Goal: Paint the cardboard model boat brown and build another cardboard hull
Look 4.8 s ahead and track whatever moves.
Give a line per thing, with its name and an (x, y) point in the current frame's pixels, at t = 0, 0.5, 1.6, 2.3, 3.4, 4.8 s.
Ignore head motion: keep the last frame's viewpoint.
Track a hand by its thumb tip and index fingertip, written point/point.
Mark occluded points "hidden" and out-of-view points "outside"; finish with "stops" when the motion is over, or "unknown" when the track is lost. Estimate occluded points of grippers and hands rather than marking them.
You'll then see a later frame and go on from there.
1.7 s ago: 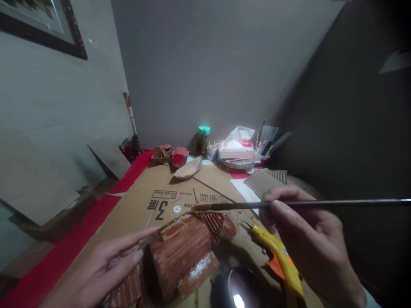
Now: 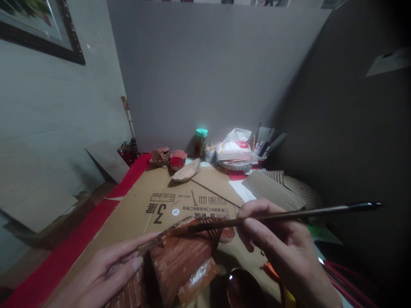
brown cardboard model boat with cabin: (177, 263) (174, 257) (173, 257) (176, 261) (171, 243) hidden
long dark-handled paintbrush: (283, 216) (279, 202) (282, 199) (275, 213) (225, 138) (227, 155)
left hand: (138, 252)/(152, 234) (136, 249)/(151, 233) (139, 248)/(152, 232) (143, 248)/(156, 235) (136, 250)/(149, 221) unknown
right hand: (244, 217)/(238, 219) (256, 202)/(253, 207) (256, 197)/(254, 204) (242, 215)/(239, 218) (212, 134)/(219, 156) (208, 159)/(214, 175)

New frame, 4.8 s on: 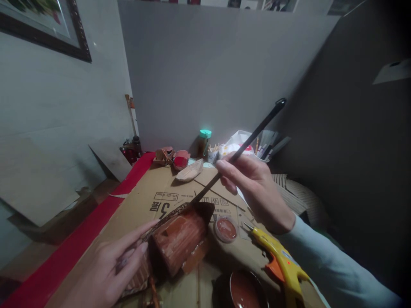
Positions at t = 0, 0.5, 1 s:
long dark-handled paintbrush: (234, 157) (264, 155) (295, 163)
right hand: (216, 161)/(221, 176) (240, 158)/(237, 170) (223, 184)/(227, 197)

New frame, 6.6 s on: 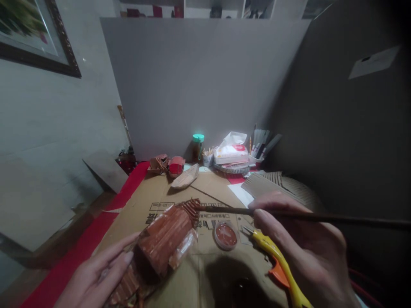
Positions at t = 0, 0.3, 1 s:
long dark-handled paintbrush: (299, 216) (300, 202) (329, 198)
right hand: (257, 211)/(254, 216) (267, 198)/(262, 207) (298, 193)/(288, 198)

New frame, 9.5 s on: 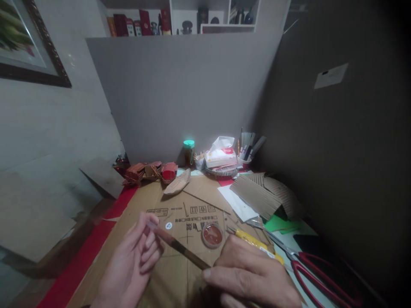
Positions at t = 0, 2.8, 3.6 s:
long dark-handled paintbrush: hidden (251, 139) (251, 152)
left hand: (149, 215)/(157, 222) (176, 217)/(178, 224) outside/(206, 246)
right hand: (215, 289)/(200, 279) (242, 154)/(244, 152) (211, 245)/(205, 217)

